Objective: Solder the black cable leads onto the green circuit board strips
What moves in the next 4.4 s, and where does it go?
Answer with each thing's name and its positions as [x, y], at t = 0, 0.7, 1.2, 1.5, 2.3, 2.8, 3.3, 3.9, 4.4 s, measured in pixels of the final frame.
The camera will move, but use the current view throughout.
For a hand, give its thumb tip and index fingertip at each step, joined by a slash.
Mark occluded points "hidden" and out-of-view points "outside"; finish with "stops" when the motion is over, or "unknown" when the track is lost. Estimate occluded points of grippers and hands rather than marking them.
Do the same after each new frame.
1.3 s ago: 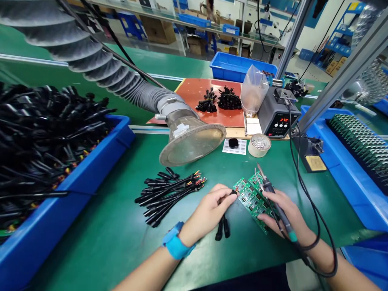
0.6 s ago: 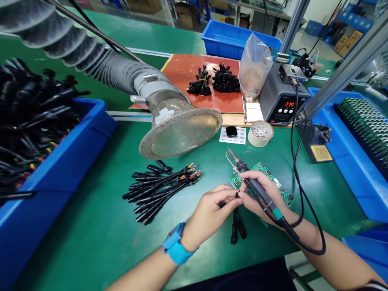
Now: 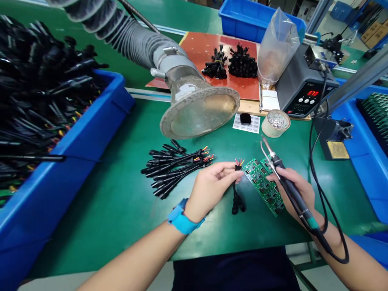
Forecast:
soldering iron: [291, 190] [278, 218] [277, 219] [276, 217] [280, 214] stops
black cable lead: [236, 189] [224, 198] [224, 197] stops
left hand: [242, 172]/[238, 169] [236, 180]/[239, 175] stops
right hand: [274, 183]/[276, 170] [268, 210]/[264, 199] [266, 212]/[261, 200] [266, 209]/[261, 198] [270, 206]/[267, 198] [266, 207]/[263, 198] [266, 205]/[262, 197] stops

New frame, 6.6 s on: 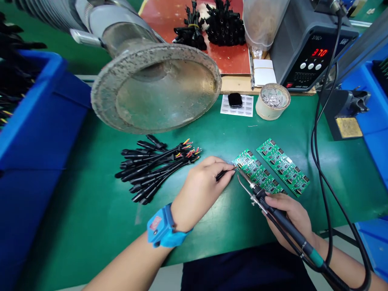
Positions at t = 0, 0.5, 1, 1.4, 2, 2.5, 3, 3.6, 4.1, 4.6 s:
soldering iron: [281, 220] [282, 220] [282, 219] [279, 216] [284, 214] [288, 213] [287, 218] [285, 218] [285, 219] [291, 211]

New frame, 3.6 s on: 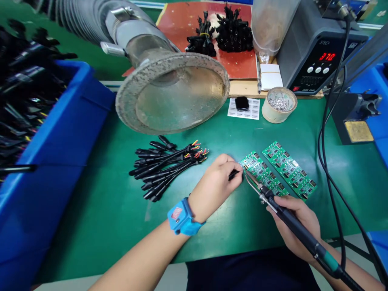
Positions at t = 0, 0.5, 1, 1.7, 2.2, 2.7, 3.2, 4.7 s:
soldering iron: [291, 221] [291, 222] [298, 215] [292, 209] [284, 208] [289, 189] [272, 199] [294, 240]
black cable lead: [230, 176] [232, 175] [232, 179] [203, 187] stops
black cable lead: hidden hidden hidden [163, 153] [185, 184] [243, 212] [232, 217] [216, 193]
left hand: [239, 172]/[243, 173] [240, 172]/[244, 174] [241, 175]/[245, 176] [175, 151]/[181, 151] [195, 163]/[188, 157] [255, 199]/[248, 194] [255, 194]/[250, 197] [240, 189]/[241, 177]
right hand: [274, 212]/[274, 202] [274, 212]/[273, 203] [285, 210]/[287, 201] [279, 213]/[281, 197] [267, 201]/[266, 187] [260, 185]/[265, 161] [256, 190]/[252, 179] [279, 227]/[275, 215]

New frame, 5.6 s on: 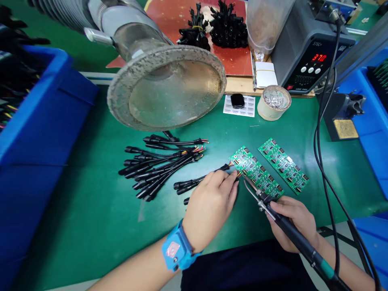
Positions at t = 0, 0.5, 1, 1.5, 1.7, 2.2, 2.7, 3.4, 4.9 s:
soldering iron: [289, 230] [288, 230] [286, 226] [286, 226] [291, 226] [283, 226] [276, 226] [281, 229] [280, 224]
right hand: [273, 218]/[269, 208] [274, 219]/[271, 211] [273, 216]/[268, 206] [273, 218]/[268, 207] [275, 218]/[271, 205] [272, 217]/[267, 205] [267, 221]/[263, 208] [269, 219]/[266, 207] [266, 214]/[264, 201]

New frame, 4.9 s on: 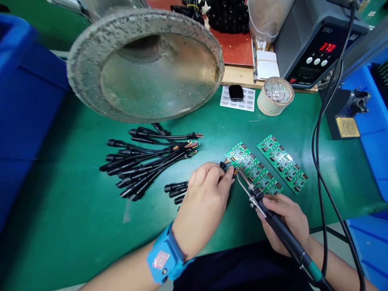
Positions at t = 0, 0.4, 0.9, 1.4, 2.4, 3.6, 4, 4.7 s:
soldering iron: [279, 228] [279, 227] [281, 226] [283, 216] [292, 216] [285, 204] [283, 201] [279, 208]
black cable lead: [206, 188] [206, 188] [205, 188] [206, 189] [191, 196] stops
black cable lead: hidden hidden hidden hidden [110, 140] [238, 218] [232, 220] [232, 217]
left hand: [231, 182]/[234, 169] [233, 182]/[234, 172] [233, 182]/[234, 171] [233, 181]/[235, 173] [82, 125]/[59, 111] [258, 195]/[250, 188] [261, 199]/[260, 204] [255, 195]/[256, 189]
right hand: [264, 215]/[263, 203] [263, 215]/[262, 201] [265, 215]/[263, 201] [268, 212]/[270, 199] [275, 210]/[280, 199] [259, 192]/[267, 182] [256, 190]/[264, 174] [255, 191]/[258, 177]

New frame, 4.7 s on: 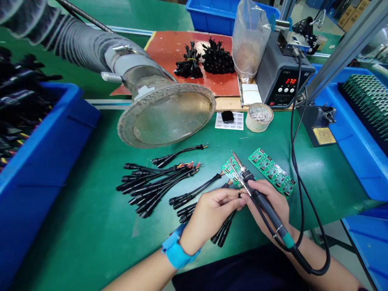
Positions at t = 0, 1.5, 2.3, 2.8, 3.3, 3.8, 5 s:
soldering iron: [267, 209] [287, 241] [280, 241] [280, 240] [283, 238] [280, 237] [289, 234]
black cable lead: [228, 221] [222, 207] stops
left hand: [247, 201]/[248, 196] [236, 199]/[238, 192] [235, 199]/[237, 190] stops
right hand: [247, 197]/[247, 184] [275, 233]/[272, 219] [268, 229]/[264, 216] [268, 228]/[264, 214] [270, 229]/[267, 215] [269, 228]/[263, 215] [273, 227]/[271, 214]

